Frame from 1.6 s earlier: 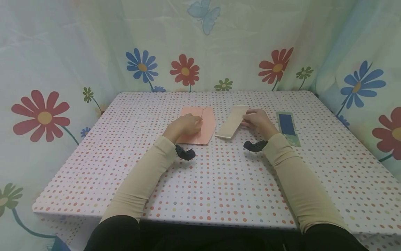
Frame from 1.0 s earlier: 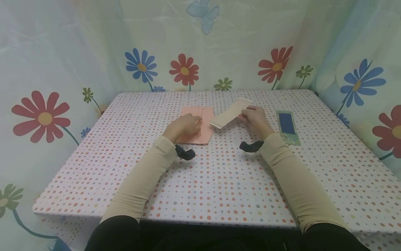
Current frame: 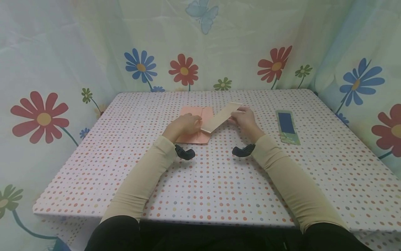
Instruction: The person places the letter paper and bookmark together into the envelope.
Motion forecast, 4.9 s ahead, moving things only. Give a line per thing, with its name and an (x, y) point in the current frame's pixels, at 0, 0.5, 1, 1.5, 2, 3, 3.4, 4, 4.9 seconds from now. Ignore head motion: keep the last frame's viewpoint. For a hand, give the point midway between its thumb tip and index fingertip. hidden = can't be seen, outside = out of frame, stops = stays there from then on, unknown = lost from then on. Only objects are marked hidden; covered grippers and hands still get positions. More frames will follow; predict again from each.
folded cream letter paper: (221, 118) (218, 120) (214, 123) (211, 124) (210, 124) (209, 124) (208, 124) stops
right hand: (243, 111) (241, 112) (236, 114) (233, 115) (233, 115) (230, 115) (228, 117) (227, 119) (222, 120)

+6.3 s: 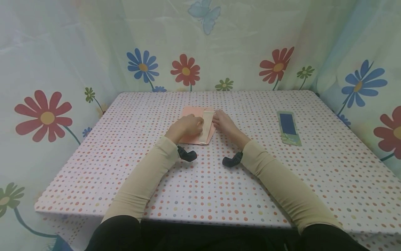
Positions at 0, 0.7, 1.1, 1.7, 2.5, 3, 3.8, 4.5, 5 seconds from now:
right hand: (225, 109) (225, 114) (224, 115) (224, 116) (222, 119) (220, 121) (216, 122) (216, 122) (218, 119)

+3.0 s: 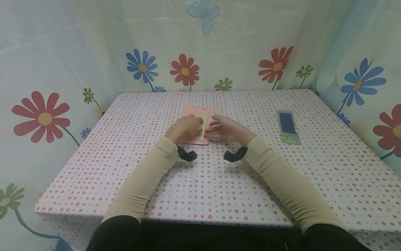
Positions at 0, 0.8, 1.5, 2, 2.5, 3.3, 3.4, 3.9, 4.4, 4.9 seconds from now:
right hand: (219, 121) (216, 122) (215, 122) (218, 118) (217, 117) (222, 112) (225, 111) (237, 105) (247, 102) (271, 99)

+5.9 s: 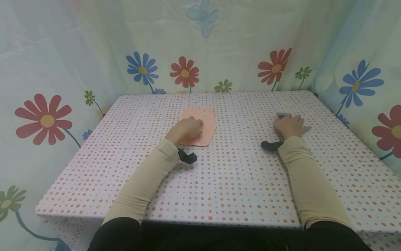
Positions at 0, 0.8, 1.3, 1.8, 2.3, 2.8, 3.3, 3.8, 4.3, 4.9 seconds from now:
green and blue bookmark: (283, 116) (283, 115) (283, 116) (286, 123) (287, 125) (287, 125) (288, 125) (288, 124) (287, 122) (282, 122)
right hand: (293, 117) (293, 121) (295, 116) (299, 119) (302, 121) (304, 118) (303, 118) (303, 116) (301, 116) (297, 113)

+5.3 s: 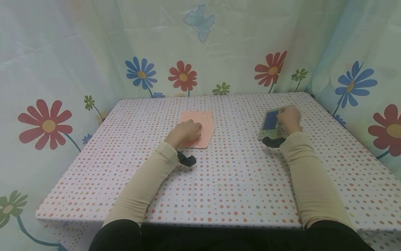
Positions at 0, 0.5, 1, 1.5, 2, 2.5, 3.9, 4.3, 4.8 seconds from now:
green and blue bookmark: (270, 124) (262, 123) (256, 122) (254, 123) (252, 122) (250, 122) (244, 123) (241, 122) (237, 121)
right hand: (291, 112) (281, 111) (275, 110) (273, 110) (272, 111) (271, 110) (266, 111) (263, 111) (261, 110)

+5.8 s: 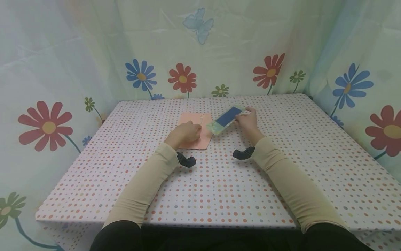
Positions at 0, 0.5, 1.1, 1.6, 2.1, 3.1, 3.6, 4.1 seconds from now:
green and blue bookmark: (226, 119) (222, 122) (219, 124) (222, 123) (219, 125) (214, 129) (212, 130) (210, 131)
right hand: (251, 111) (246, 113) (244, 114) (248, 114) (244, 116) (236, 118) (233, 118) (231, 119)

